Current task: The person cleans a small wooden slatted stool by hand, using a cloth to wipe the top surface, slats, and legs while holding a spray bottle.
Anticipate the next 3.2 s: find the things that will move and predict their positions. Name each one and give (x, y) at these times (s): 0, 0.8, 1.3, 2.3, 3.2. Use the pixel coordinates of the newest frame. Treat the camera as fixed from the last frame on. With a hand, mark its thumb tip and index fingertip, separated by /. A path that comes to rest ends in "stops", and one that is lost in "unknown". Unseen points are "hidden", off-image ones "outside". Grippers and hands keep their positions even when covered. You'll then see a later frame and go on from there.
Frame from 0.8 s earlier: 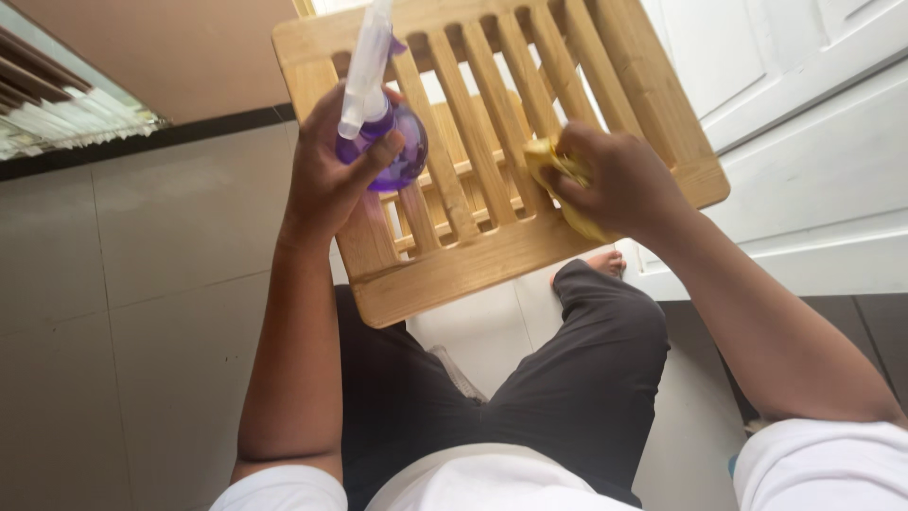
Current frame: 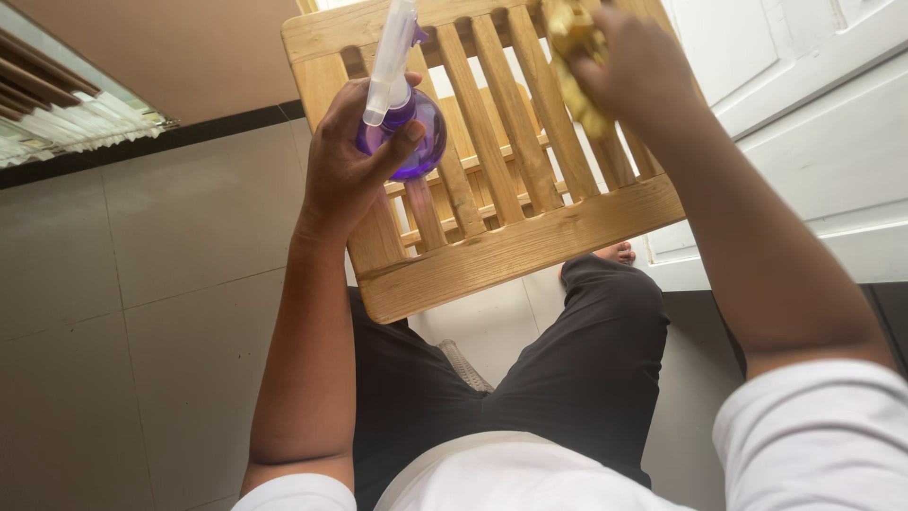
yellow cloth: (579, 64) (628, 109) (576, 158) (450, 274) (474, 259)
right hand: (566, 55)/(593, 46) (616, 85)/(639, 74) unknown

